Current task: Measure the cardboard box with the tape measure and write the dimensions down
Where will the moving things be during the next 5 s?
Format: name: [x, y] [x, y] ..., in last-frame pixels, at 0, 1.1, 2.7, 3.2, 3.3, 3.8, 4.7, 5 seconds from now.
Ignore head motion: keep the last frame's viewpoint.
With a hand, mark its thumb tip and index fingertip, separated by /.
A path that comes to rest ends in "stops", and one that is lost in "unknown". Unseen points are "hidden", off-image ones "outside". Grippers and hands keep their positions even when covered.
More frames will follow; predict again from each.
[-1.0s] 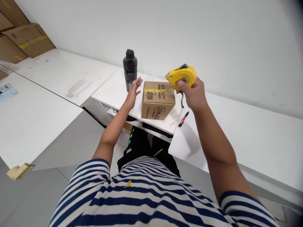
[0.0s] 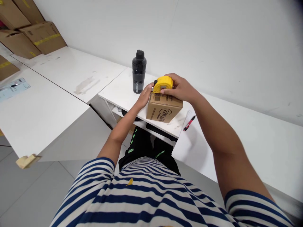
small cardboard box with yellow tape: [164, 106] [164, 106] [164, 106] [164, 106] [164, 106] [151, 96] [162, 100] [153, 99]
yellow tape measure: [163, 84] [198, 91] [196, 91] [188, 96] [185, 107] [202, 100] [209, 98] [195, 98]
right hand: [160, 93]/[160, 80] [194, 99]/[197, 88] [191, 100]/[196, 90] [182, 104]/[185, 92] [182, 112]/[183, 101] [192, 108]/[202, 97] [198, 105]/[212, 95] [187, 105]/[198, 94]

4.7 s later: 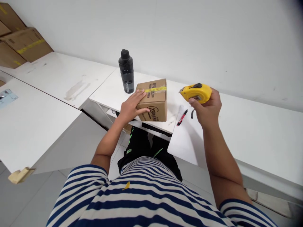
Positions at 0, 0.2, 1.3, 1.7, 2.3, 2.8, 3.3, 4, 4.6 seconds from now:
small cardboard box with yellow tape: [152, 100] [144, 99] [158, 104] [158, 104] [158, 104] [158, 104] [157, 104] [160, 105] [160, 105]
yellow tape measure: [196, 93] [184, 94] [185, 88] [189, 94] [161, 120] [154, 116] [196, 108] [190, 109] [205, 96]
left hand: [148, 112]/[144, 94] [135, 112]/[127, 97] [148, 79]/[140, 91] [151, 91]/[140, 98] [165, 71]/[156, 78] [161, 79]/[153, 86] [157, 102]/[156, 89] [143, 97]/[144, 95] [140, 92]/[134, 101]
right hand: [187, 101]/[199, 89] [176, 102]/[186, 90] [177, 102]/[189, 77] [184, 105]/[191, 87] [153, 127]/[164, 108] [147, 118]/[152, 103] [181, 113]/[207, 103] [180, 120]/[198, 101] [192, 102]/[206, 88]

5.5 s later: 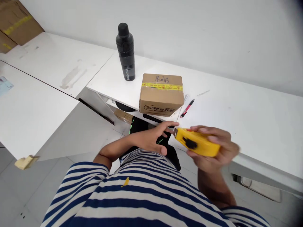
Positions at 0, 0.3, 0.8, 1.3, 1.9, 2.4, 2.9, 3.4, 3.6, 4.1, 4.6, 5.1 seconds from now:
yellow tape measure: [197, 143] [176, 124] [175, 121] [173, 126] stops
red and black pen: [187, 108] [187, 108] [207, 92] [210, 98] [205, 97] [204, 97] [203, 97] [205, 97] [205, 96] [205, 96] [204, 95] [201, 93]
left hand: [170, 159]/[178, 131] [179, 134]/[180, 121] [174, 130]/[178, 117] [174, 134]/[181, 117] [172, 134]/[176, 125] [173, 132]/[177, 124] [173, 133]/[178, 125] stops
right hand: [183, 149]/[211, 136] [196, 134]/[183, 120] [200, 93]/[196, 92] [190, 93]/[188, 102] [187, 97]/[187, 104] [189, 97]/[188, 104] stops

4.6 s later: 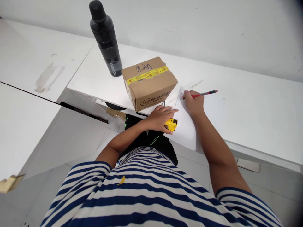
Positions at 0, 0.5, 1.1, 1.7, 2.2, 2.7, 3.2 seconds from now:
yellow tape measure: [171, 124] [170, 124] [168, 118] [181, 116] [169, 129] [207, 75] [178, 59]
red and black pen: [201, 95] [198, 93] [190, 104] stops
left hand: [170, 133]/[174, 121] [169, 132]/[174, 121] [173, 131]/[170, 115] [178, 132]/[170, 104] [163, 138]/[150, 123] [132, 87]/[122, 94] [131, 80]/[123, 89]
right hand: [183, 90]/[182, 99] [183, 92]/[183, 99] [186, 94]/[188, 83] [167, 128]/[177, 106] [168, 130]/[163, 119] [196, 88]/[202, 69] [175, 69]/[177, 49]

